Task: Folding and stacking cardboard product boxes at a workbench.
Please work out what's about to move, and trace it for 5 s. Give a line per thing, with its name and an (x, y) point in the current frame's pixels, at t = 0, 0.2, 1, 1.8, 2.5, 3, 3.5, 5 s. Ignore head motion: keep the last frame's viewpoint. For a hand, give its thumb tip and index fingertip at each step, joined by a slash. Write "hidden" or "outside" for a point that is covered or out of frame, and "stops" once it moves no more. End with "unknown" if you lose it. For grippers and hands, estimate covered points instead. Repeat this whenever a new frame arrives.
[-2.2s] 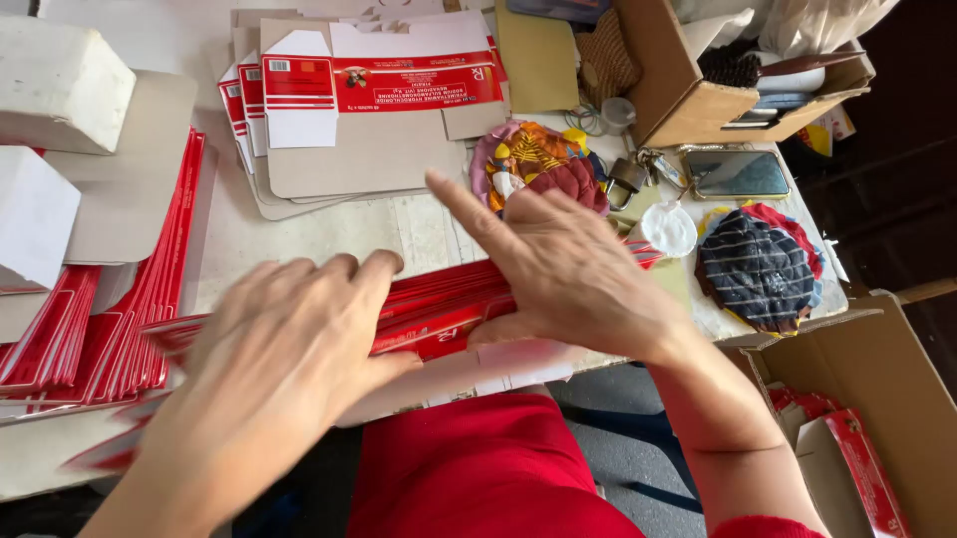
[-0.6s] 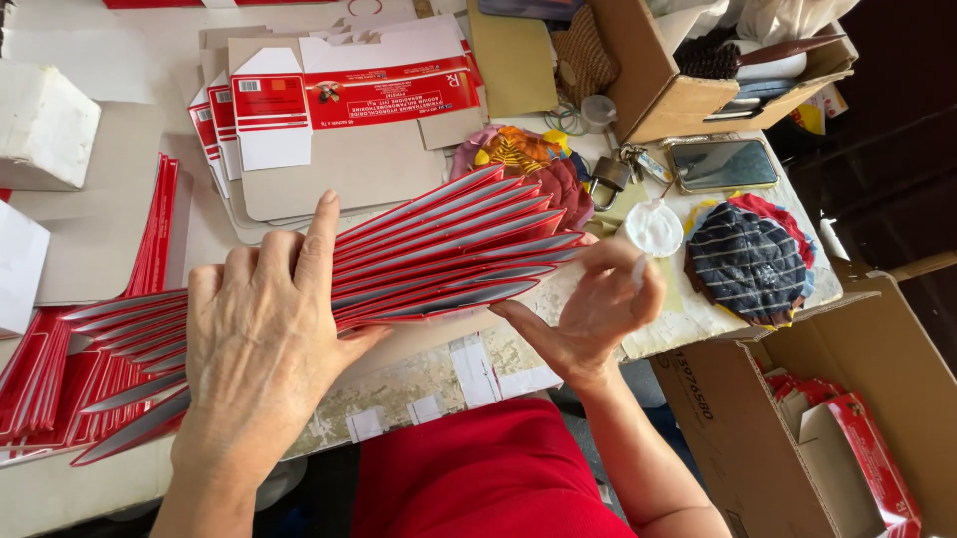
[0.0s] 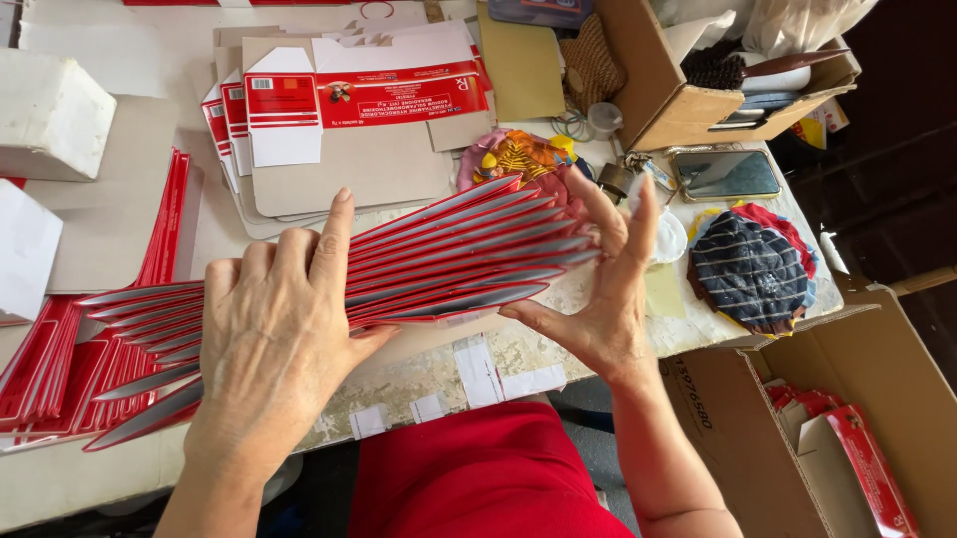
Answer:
stack of folded red cartons: (359, 284) (341, 307) (164, 425) (367, 348) (364, 359) (228, 416) stops
red and white carton blank: (366, 117) (366, 117) (366, 117) (366, 117) (366, 117) (429, 312) (535, 272) (523, 340)
left hand: (391, 338)/(338, 197) (391, 337)/(353, 234) (246, 414)/(17, 320) (326, 297)/(278, 231) (416, 311)/(374, 274) (401, 323)/(364, 291) (307, 318)/(277, 263) (298, 295)/(315, 304)
right hand: (496, 312)/(652, 188) (466, 351)/(479, 187) (498, 319)/(466, 168) (454, 288)/(446, 182) (375, 198)/(323, 127) (471, 434)/(413, 392) (654, 200)/(759, 107) (566, 260)/(583, 135)

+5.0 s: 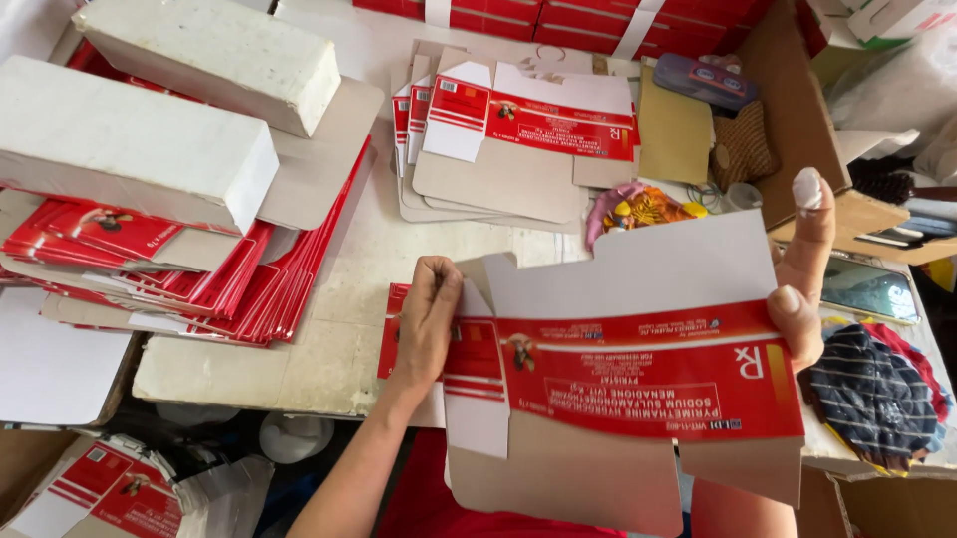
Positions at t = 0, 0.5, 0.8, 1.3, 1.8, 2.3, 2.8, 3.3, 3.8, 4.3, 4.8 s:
red and white carton blank: (613, 381) (621, 380) (614, 379) (613, 368) (612, 367) (598, 379) (554, 385) (516, 354) (527, 372) (523, 373) (518, 373)
left hand: (452, 274)/(458, 286) (480, 285)/(488, 288) (500, 280)/(500, 267) (487, 290)/(515, 281) (491, 313)/(504, 312) (448, 308)/(461, 262) (407, 313)/(450, 329) (424, 301)/(381, 240) (491, 379)/(421, 290) (481, 385)/(413, 297) (474, 382)/(408, 300)
right hand: (745, 309)/(782, 206) (758, 312)/(789, 198) (764, 306)/(793, 194) (744, 297)/(775, 198) (746, 283)/(782, 183) (755, 315)/(835, 220) (712, 337)/(699, 255) (580, 342)/(645, 278) (584, 347)/(665, 266) (599, 349)/(691, 279) (691, 325)/(727, 282)

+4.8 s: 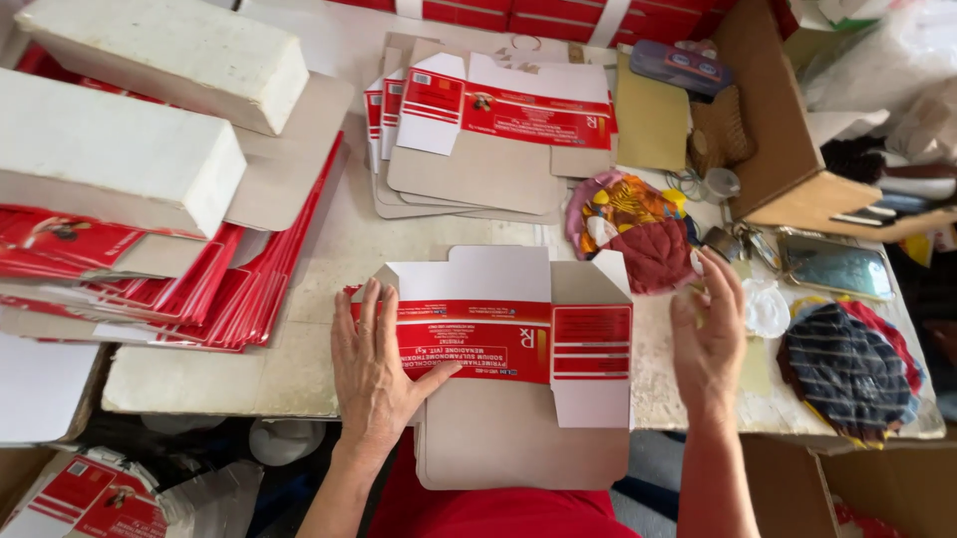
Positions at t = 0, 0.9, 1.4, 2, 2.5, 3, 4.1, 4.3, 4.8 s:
stack of folded red cartons: (422, 433) (422, 433) (422, 433) (422, 433) (422, 433) (422, 433) (422, 433) (422, 433) (485, 399)
red and white carton blank: (505, 359) (514, 356) (509, 357) (505, 356) (508, 364) (509, 367) (545, 378) (500, 364) (491, 383)
left hand: (461, 370)/(387, 292) (469, 368)/(394, 299) (462, 365)/(388, 299) (461, 366)/(388, 316) (464, 365)/(393, 336) (501, 279)/(511, 224) (543, 354)/(522, 352) (464, 322)/(448, 327) (467, 379)/(442, 302)
right hand: (674, 300)/(708, 254) (796, 338)/(763, 312) (648, 262)/(632, 247) (628, 271)/(620, 247) (473, 324)/(416, 303) (628, 317)/(722, 267) (594, 272)/(577, 185) (589, 281)/(604, 230) (512, 391)/(489, 269)

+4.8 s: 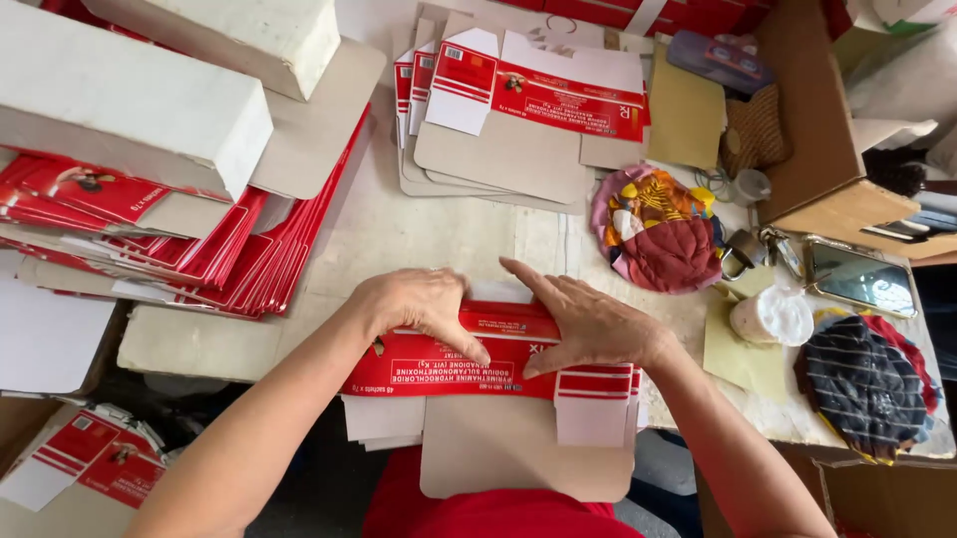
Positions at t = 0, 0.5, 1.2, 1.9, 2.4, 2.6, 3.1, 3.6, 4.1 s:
stack of folded red cartons: (493, 389) (500, 311) (503, 262) (451, 250) (479, 243) (551, 247) (447, 273) (496, 243) (476, 251)
red and white carton blank: (501, 374) (514, 349) (484, 336) (455, 323) (489, 304) hidden hidden hidden hidden
left hand: (478, 367)/(457, 287) (497, 372)/(465, 288) (502, 299)/(454, 260) (362, 346)/(233, 194) (415, 310)/(361, 265) (482, 337)/(424, 292) (344, 333)/(305, 281) (282, 323)/(256, 288) (291, 312)/(295, 297)
right hand: (524, 384)/(510, 258) (557, 374)/(543, 188) (493, 304)/(505, 164) (593, 336)/(596, 157) (568, 290)/(603, 112) (456, 303)/(445, 197) (573, 296)/(580, 137) (523, 300)/(511, 144) (512, 294)/(505, 144)

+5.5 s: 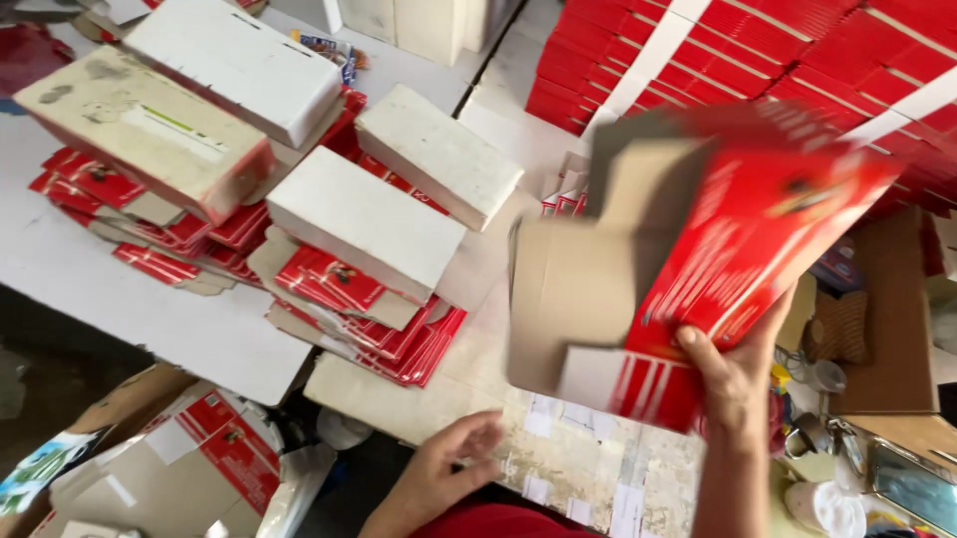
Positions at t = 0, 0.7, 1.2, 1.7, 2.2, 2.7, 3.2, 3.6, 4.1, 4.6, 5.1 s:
stack of folded red cartons: (688, 262) (269, 240) (329, 193) (357, 193) (330, 182) (385, 226) (365, 242) (368, 287) stops
white rectangular block: (438, 154) (438, 154) (451, 154) (618, 253) (574, 184) (574, 184) (574, 184) (574, 184) (574, 184) (546, 219) (340, 228)
white rectangular block: (366, 221) (366, 221) (366, 221) (366, 221) (434, 266) (577, 125) (433, 158) (440, 169) (446, 162) stops
left hand: (497, 469)/(496, 417) (208, 380)/(238, 357) (270, 303)/(306, 289) (285, 281)/(332, 269) (260, 266)/(302, 240) (279, 286)/(322, 281) (302, 255)/(309, 248) (337, 266)/(288, 243) (319, 283)/(334, 277) (321, 294)/(307, 265) (325, 301)/(290, 261)
right hand: (685, 325)/(786, 265) (381, 227)/(444, 136) (440, 192)/(486, 95) (603, 266)/(679, 212) (388, 302)/(392, 265) (605, 134)/(591, 134) (406, 193)/(410, 92) (412, 199)/(416, 95) (594, 253)/(664, 184) (563, 247)/(651, 164) (331, 277)/(343, 163)

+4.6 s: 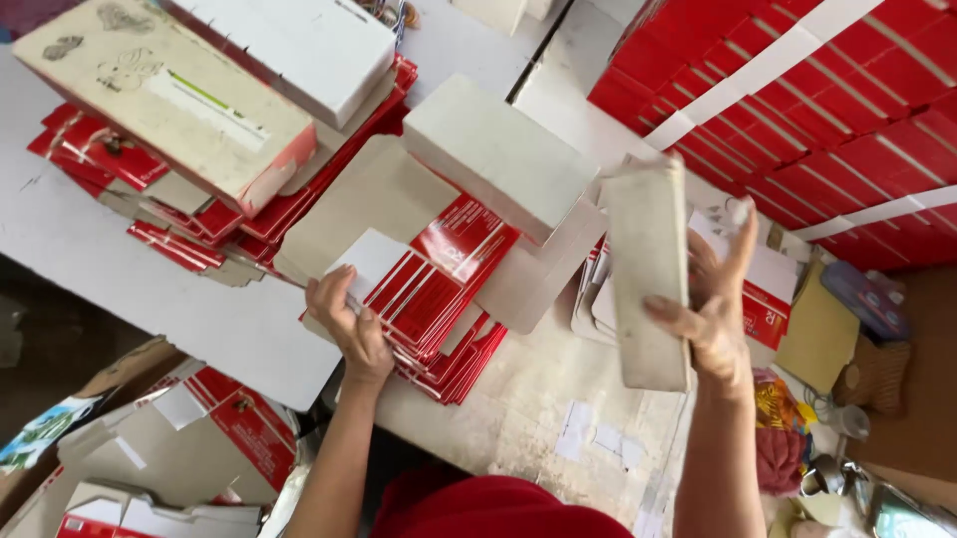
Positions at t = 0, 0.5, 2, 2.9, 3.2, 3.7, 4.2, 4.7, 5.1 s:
white rectangular block: (650, 276) (407, 251) (453, 224) stops
red and white carton blank: (755, 306) (755, 306) (755, 306) (755, 306) (755, 306) (755, 306) (740, 315) (729, 298) outside
round multicolored cloth pad: (778, 430) (778, 430) (778, 430) (778, 430) (778, 430) (778, 430) (778, 430) (813, 425) (797, 422)
right hand: (650, 296)/(761, 212) (385, 298)/(410, 169) (733, 503)/(785, 481) (724, 514)/(777, 499) (727, 515)/(778, 498) (720, 524)/(777, 503) (716, 427)/(785, 404) (744, 408)/(819, 403) (774, 422)/(829, 414)

